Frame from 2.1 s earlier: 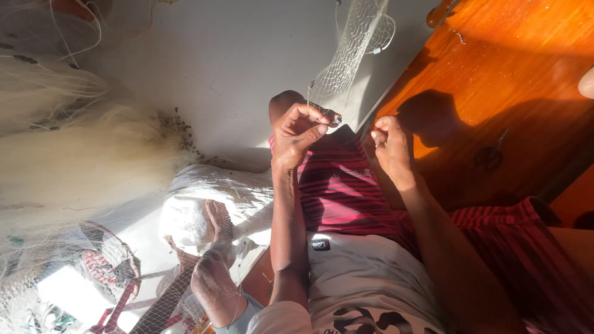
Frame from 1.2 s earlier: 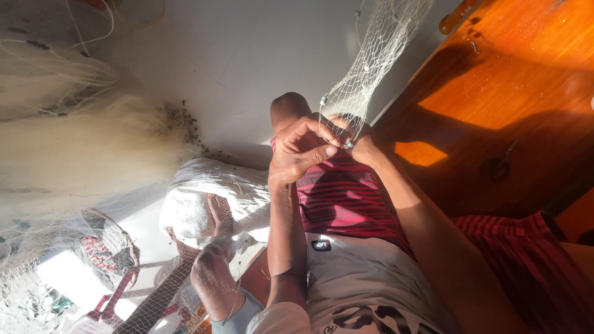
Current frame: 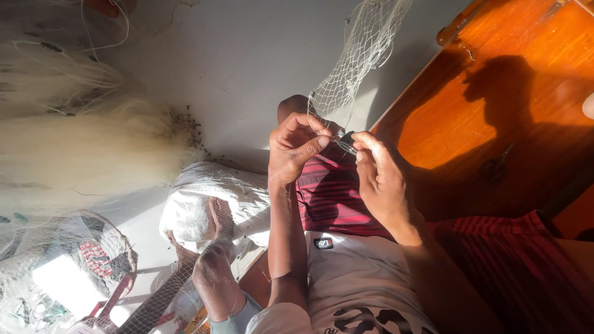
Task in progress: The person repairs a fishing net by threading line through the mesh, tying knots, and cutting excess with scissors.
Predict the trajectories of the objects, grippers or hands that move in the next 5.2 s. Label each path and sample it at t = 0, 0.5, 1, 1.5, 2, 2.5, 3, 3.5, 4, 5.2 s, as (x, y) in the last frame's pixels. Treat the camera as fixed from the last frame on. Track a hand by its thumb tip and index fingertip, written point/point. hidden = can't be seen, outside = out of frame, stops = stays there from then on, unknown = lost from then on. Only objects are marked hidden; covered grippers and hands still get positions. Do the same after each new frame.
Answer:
white mesh fishing net with weights: (355, 63) (359, 62) (352, 64) (347, 65) (345, 67) (354, 67) (392, 63) (401, 62) (395, 59) (380, 45)
slim gray netting needle: (345, 147) (344, 143) (394, 163) (426, 166) (434, 158) hidden (423, 152) (449, 139) stops
small black-handled scissors: (497, 166) (497, 166) (497, 166) (497, 166) (497, 166) (497, 166) (497, 166) (515, 152) (489, 149) (477, 124)
left hand: (329, 139)/(323, 126) (333, 143)/(325, 131) (326, 136)/(318, 126) (320, 135)/(312, 127) (318, 142)/(311, 130) (320, 135)/(317, 131) (359, 133)/(356, 127) (367, 138)/(364, 128) (368, 131)/(366, 121) (349, 118)/(350, 115)
right hand: (362, 154)/(353, 137) (354, 152)/(344, 133) (407, 180)/(390, 148) (439, 175)/(425, 163) (453, 171)/(449, 152) (425, 145)/(420, 132) (400, 156)/(402, 153) (485, 162)/(499, 156) (473, 166)/(480, 155) (450, 131)/(463, 125)

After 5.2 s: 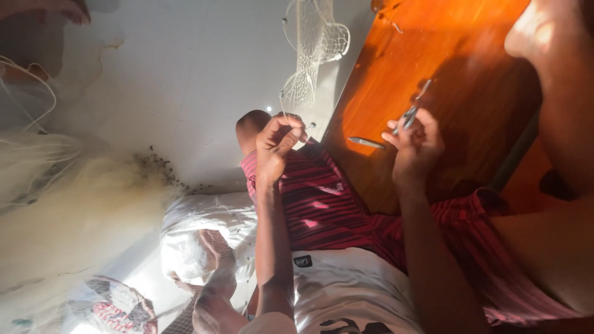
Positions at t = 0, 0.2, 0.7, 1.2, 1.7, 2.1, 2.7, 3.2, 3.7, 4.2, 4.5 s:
white mesh fishing net with weights: (310, 54) (315, 53) (311, 59) (321, 67) (321, 68) (321, 65) (320, 67) (319, 68) (297, 67) stops
slim gray netting needle: (366, 142) (366, 142) (366, 142) (366, 142) (366, 142) (366, 142) (366, 142) (366, 142) (366, 142) (331, 147) (333, 149)
small black-handled scissors: (411, 113) (344, 141) (311, 160) (318, 162) (318, 162) (314, 161) (310, 165) (320, 167) (421, 113) (410, 128) (410, 128)
left hand: (300, 129)/(300, 126) (303, 123)/(304, 120) (307, 115)/(306, 111) (310, 124)/(312, 119) (308, 127)/(310, 121) (310, 130)/(312, 123) (311, 132)/(309, 125) (303, 130)/(301, 125) (298, 133)/(289, 125) (297, 133)/(288, 122) (290, 129)/(282, 120)
right hand: (402, 119)/(412, 110) (351, 151)/(352, 135) (317, 172)/(312, 155) (324, 174)/(313, 150) (331, 168)/(315, 150) (330, 167)/(312, 150) (324, 168)/(313, 150) (340, 165)/(332, 146) (417, 123)/(431, 118) (355, 148)/(357, 133) (356, 146)/(362, 143)

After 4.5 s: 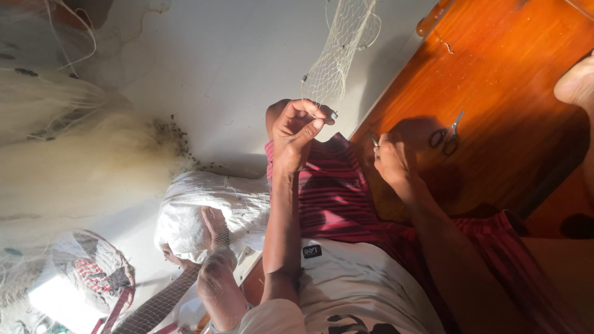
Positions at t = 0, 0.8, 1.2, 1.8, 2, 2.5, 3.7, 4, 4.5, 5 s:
white mesh fishing net with weights: (340, 54) (346, 52) (347, 55) (344, 56) (343, 58) (337, 63) (340, 62) (345, 64) (348, 62) (359, 62)
slim gray netting needle: (375, 143) (330, 129) (329, 128) (355, 129) (373, 120) (424, 115) (316, 148) (317, 142) (319, 142) (327, 139)
left hand: (323, 120)/(316, 109) (328, 133)/(321, 115) (299, 119)/(323, 113) (322, 125)/(318, 115) (320, 128)/(317, 117) (318, 129)/(314, 118) (319, 125)/(309, 109) (326, 128)/(315, 110) (328, 129)/(315, 104) (338, 134)/(302, 90)
right hand: (375, 149)/(381, 147) (345, 128)/(339, 114) (352, 128)/(341, 119) (354, 144)/(354, 109) (390, 124)/(377, 101) (457, 112)/(447, 94) (335, 151)/(331, 140) (338, 144)/(334, 135) (340, 139)/(350, 114) (349, 138)/(353, 117)

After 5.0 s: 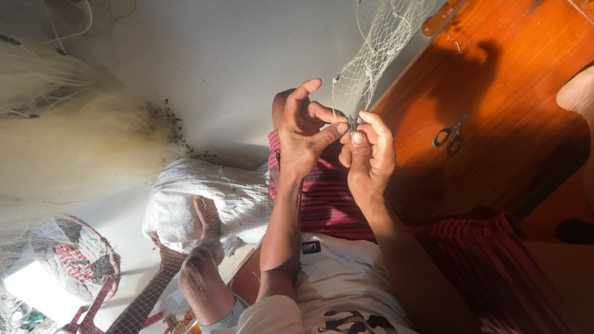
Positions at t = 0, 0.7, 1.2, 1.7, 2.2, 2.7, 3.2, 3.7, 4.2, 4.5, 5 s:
white mesh fishing net with weights: (376, 56) (390, 58) (392, 59) (392, 60) (393, 58) (387, 62) (389, 63) (381, 65) (387, 67) (390, 65) (377, 64)
slim gray netting needle: (353, 126) (361, 126) (374, 174) (363, 147) (383, 143) (384, 147) (413, 146) (423, 136) (424, 136) (432, 133) (379, 147)
left hand: (347, 128)/(316, 80) (359, 139)/(331, 87) (357, 140)/(332, 88) (354, 142)/(332, 89) (353, 141)/(335, 94) (350, 143)/(336, 101) (350, 145)/(334, 115) (344, 148)/(327, 118) (340, 148)/(324, 117) (342, 151)/(329, 121) (342, 144)/(338, 126)
right hand: (360, 132)/(365, 111) (355, 132)/(366, 125) (383, 167)/(381, 151) (366, 152)/(368, 142) (383, 152)/(385, 134) (377, 158)/(379, 139) (390, 159)/(386, 157) (405, 149)/(398, 147) (406, 150)/(400, 150) (415, 145)/(409, 144) (371, 151)/(362, 159)

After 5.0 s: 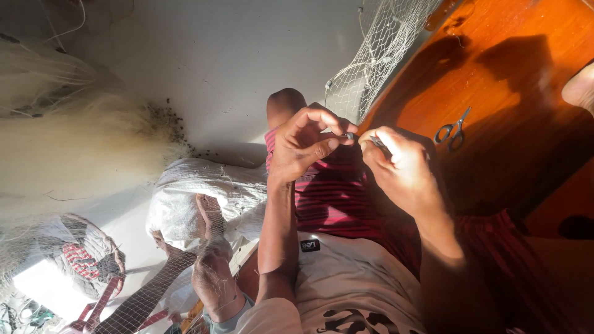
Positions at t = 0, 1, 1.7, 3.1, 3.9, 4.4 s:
white mesh fishing net with weights: (376, 59) (362, 58) (360, 57) (357, 55) (383, 58) (379, 54)
slim gray netting needle: (378, 143) (357, 133) (394, 122) (341, 127) (372, 136) (361, 171)
left hand: (341, 141)/(337, 122) (340, 137)/(330, 113) (326, 129)/(320, 116) (339, 125)/(318, 110) (352, 143)/(335, 118) (344, 140)/(324, 113)
right hand: (370, 147)/(361, 155) (357, 132)/(357, 133) (382, 124)/(376, 128) (350, 126)/(362, 105) (381, 143)/(392, 128) (356, 154)/(373, 132)

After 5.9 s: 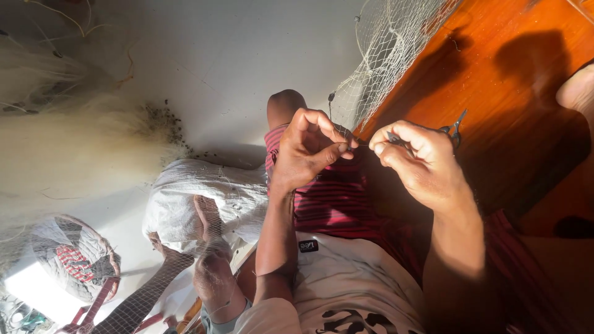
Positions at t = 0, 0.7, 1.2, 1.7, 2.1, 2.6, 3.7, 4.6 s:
white mesh fishing net with weights: (387, 61) (365, 59) (361, 56) (360, 57) (358, 57) (351, 59) (344, 55) (377, 56)
slim gray netting needle: (394, 138) (436, 133) (353, 139) (347, 134) (360, 131) (389, 126) (328, 124) (363, 161)
left hand: (346, 146)/(332, 126) (327, 142)/(305, 125) (333, 141)/(309, 121) (330, 140)/(311, 122) (327, 137)/(305, 119) (317, 130)/(296, 114) (321, 121)/(302, 109) (342, 135)/(323, 122)
right hand: (379, 153)/(378, 159) (415, 151)/(413, 145) (342, 143)/(340, 139) (340, 129)/(343, 135) (347, 133)/(346, 133) (373, 128)/(370, 130) (330, 127)/(338, 109) (368, 160)/(375, 149)

